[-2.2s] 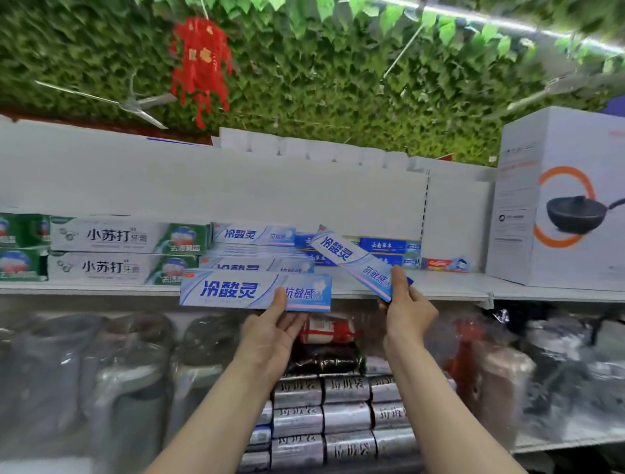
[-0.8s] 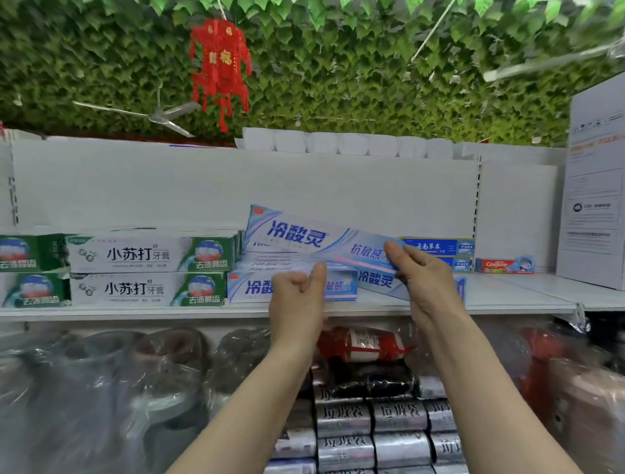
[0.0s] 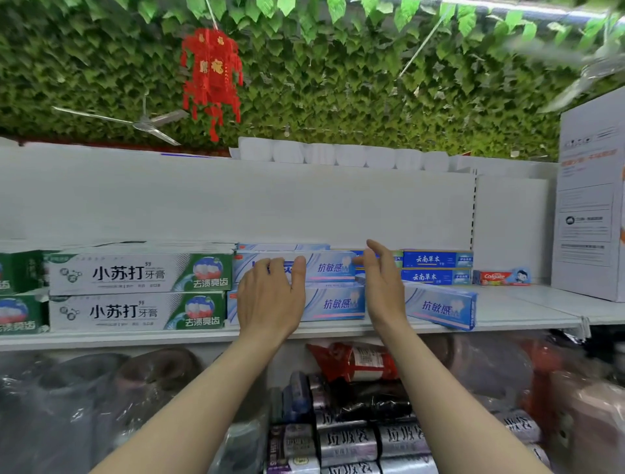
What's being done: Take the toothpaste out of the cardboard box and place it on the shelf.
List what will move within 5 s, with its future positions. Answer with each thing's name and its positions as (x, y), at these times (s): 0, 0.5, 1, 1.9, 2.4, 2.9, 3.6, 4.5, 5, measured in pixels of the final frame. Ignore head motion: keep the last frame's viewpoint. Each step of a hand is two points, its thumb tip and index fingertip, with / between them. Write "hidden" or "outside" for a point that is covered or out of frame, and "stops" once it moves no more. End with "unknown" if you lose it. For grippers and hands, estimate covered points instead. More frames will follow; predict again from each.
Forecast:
light blue Lengsuanling toothpaste box: (418, 301) (418, 301) (413, 300) (306, 270) (297, 268) (299, 264) (285, 270) hidden hidden
left hand: (296, 260)/(285, 269) (333, 246)/(324, 260) (390, 268)/(385, 287) (294, 281)/(276, 271) (295, 274)/(274, 273) (298, 271)/(271, 268) (230, 242)/(239, 249) outside outside
right hand: (368, 247)/(366, 240) (385, 249)/(379, 236) (447, 306)/(458, 287) (356, 268)/(365, 245) (341, 267)/(346, 248) (329, 270)/(337, 252) (287, 249)/(294, 234) outside outside

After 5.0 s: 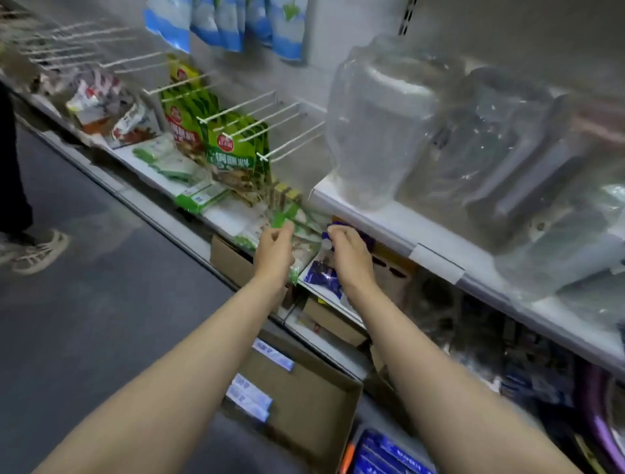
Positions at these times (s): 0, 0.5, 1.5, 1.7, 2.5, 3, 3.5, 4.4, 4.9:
light blue Lengsuanling toothpaste box: (244, 403) (244, 403) (242, 397) (254, 391) (261, 385) (262, 382) (262, 365) (553, 351) hidden
light blue Lengsuanling toothpaste box: (251, 391) (251, 391) (251, 391) (251, 372) (260, 366) (265, 359) (286, 339) outside hidden
left hand: (290, 221)/(291, 232) (253, 352)/(259, 363) (244, 386)/(235, 397) (245, 387)/(240, 393) (258, 387)/(267, 389) (263, 377)/(267, 383) (268, 356)/(274, 352) (555, 301)/(541, 280) unknown
right hand: (329, 226)/(323, 230) (292, 343)/(288, 348) (265, 386)/(261, 394) (269, 383)/(266, 387) (265, 386)/(273, 381) (276, 371)/(279, 371) (305, 340)/(310, 344) outside unknown

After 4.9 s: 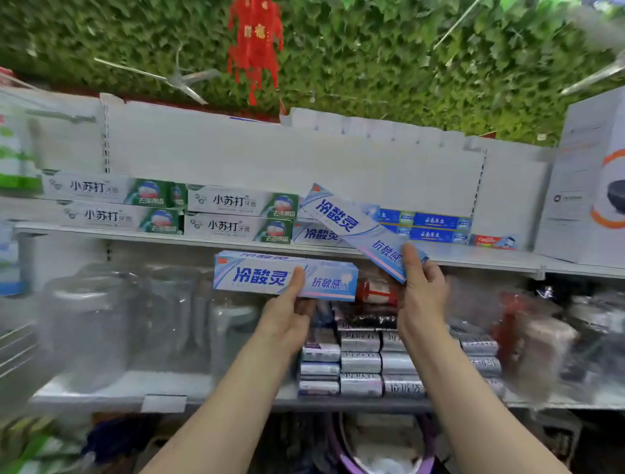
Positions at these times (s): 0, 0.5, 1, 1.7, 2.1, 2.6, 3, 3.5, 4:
light blue Lengsuanling toothpaste box: (286, 277) (376, 246) (383, 235) (368, 224) (361, 208) (346, 208) stops
light blue Lengsuanling toothpaste box: (363, 233) (445, 234) (431, 243) (423, 243) (423, 243) (423, 243) (423, 243) (423, 243) (416, 242)
left hand: (306, 271)/(305, 272) (386, 241)/(383, 242) (391, 230)/(388, 230) (376, 221)/(372, 222) (354, 211)/(352, 228) (340, 214)/(331, 211) (345, 207)/(331, 212) (343, 206)/(327, 214) (398, 207)/(394, 224)
right hand: (402, 244)/(405, 260) (472, 237)/(476, 248) (456, 230)/(456, 243) (403, 234)/(404, 229) (396, 206)/(394, 210) (382, 209)/(395, 202) (389, 211)/(389, 200) (377, 209)/(380, 202) (432, 210)/(433, 203)

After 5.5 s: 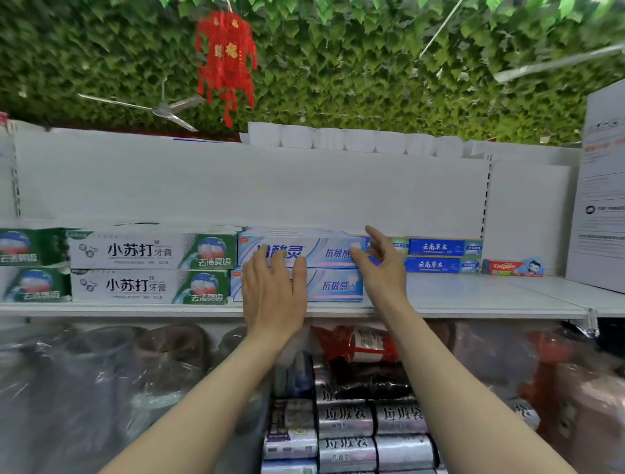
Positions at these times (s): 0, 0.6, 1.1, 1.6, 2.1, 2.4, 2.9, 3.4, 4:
left hand: (298, 260)/(281, 257) (298, 252)/(275, 252) (298, 261)/(271, 259) (213, 267)/(214, 275) (8, 407)/(8, 423) outside outside outside outside
right hand: (354, 247)/(365, 229) (346, 255)/(355, 238) (353, 259)/(357, 245) (273, 276)/(282, 257) (71, 406)/(91, 393) outside outside outside outside

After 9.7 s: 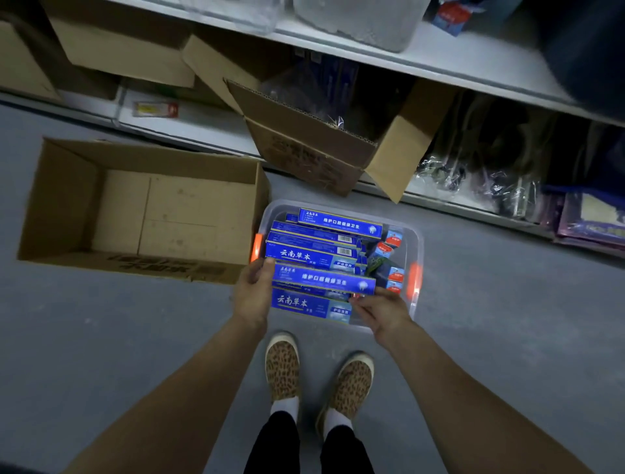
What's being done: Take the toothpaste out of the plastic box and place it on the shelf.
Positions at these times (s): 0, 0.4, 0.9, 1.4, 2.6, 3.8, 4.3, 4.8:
dark blue Yunnan herbal toothpaste box: (323, 280) (315, 264) (321, 268) (357, 245) (359, 247) hidden hidden hidden
left hand: (272, 262)/(269, 264) (294, 242)/(278, 246) (270, 246)/(276, 252) (288, 272)/(264, 258) (300, 272)/(277, 275) unknown
right hand: (357, 303)/(360, 291) (358, 263)/(363, 265) (360, 279)/(364, 273) (379, 276)/(385, 280) (379, 278)/(386, 283) unknown

